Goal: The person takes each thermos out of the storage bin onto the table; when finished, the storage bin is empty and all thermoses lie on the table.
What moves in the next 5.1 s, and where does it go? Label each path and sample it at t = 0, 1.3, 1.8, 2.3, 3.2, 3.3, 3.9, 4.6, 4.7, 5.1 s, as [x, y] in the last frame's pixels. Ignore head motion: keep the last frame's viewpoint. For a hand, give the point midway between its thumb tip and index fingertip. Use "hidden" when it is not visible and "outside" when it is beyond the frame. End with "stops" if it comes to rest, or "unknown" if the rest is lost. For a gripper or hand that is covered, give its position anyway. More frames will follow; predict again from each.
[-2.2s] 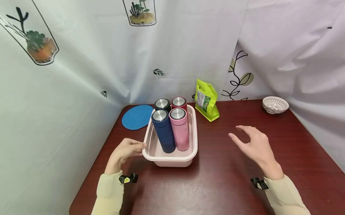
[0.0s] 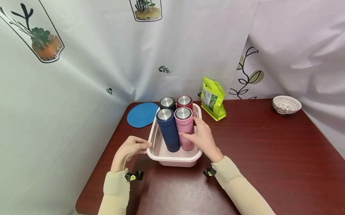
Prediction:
pink thermos: [185, 129] [186, 128] [190, 128] [198, 123] [215, 119] [218, 119] [223, 116] stops
right hand: [183, 126] [183, 126] [188, 125] [196, 122] [216, 118] [218, 117] [224, 114] stops

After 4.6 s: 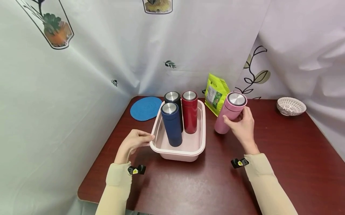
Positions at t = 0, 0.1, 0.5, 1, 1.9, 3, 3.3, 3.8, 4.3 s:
right hand: [230, 111] [229, 110] [229, 110] [228, 109] [229, 109] [234, 109] [231, 108] [223, 109] [213, 108]

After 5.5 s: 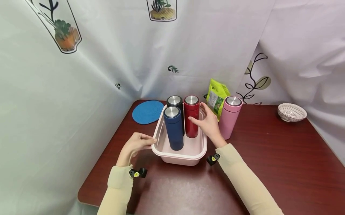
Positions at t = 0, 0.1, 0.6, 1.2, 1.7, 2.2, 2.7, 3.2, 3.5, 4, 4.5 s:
red thermos: [191, 116] [191, 116] [192, 116] [192, 117] [194, 117] [197, 119] [199, 119] [199, 120] [200, 120] [209, 120] [222, 121]
right hand: [194, 110] [193, 110] [189, 111] [189, 112] [191, 113] [195, 115] [196, 116] [197, 119] [198, 119] [209, 121] [223, 124]

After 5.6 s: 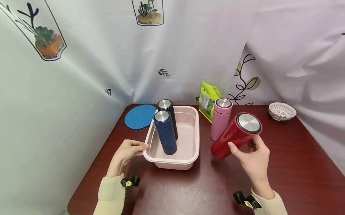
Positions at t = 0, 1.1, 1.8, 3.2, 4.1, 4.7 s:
red thermos: [235, 136] [244, 124] [248, 122] stops
right hand: [235, 137] [244, 121] [249, 116] [253, 118] [255, 121] [243, 122]

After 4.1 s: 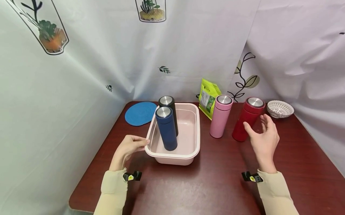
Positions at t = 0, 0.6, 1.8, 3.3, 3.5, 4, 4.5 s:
right hand: [254, 118] [243, 118] [214, 122] [182, 125] [179, 124] [170, 125] [165, 124]

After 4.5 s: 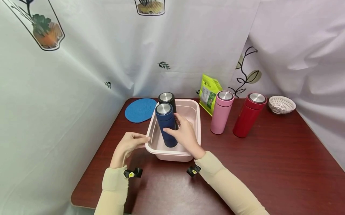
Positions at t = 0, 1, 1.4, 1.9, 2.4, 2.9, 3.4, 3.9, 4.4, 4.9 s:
navy blue thermos: [167, 125] [169, 127] [170, 126] [176, 123] [180, 123] [187, 121] [194, 118] [202, 119] [217, 114] [224, 115]
right hand: [166, 121] [165, 123] [167, 122] [173, 120] [177, 119] [185, 118] [193, 116] [203, 115] [218, 113] [225, 114]

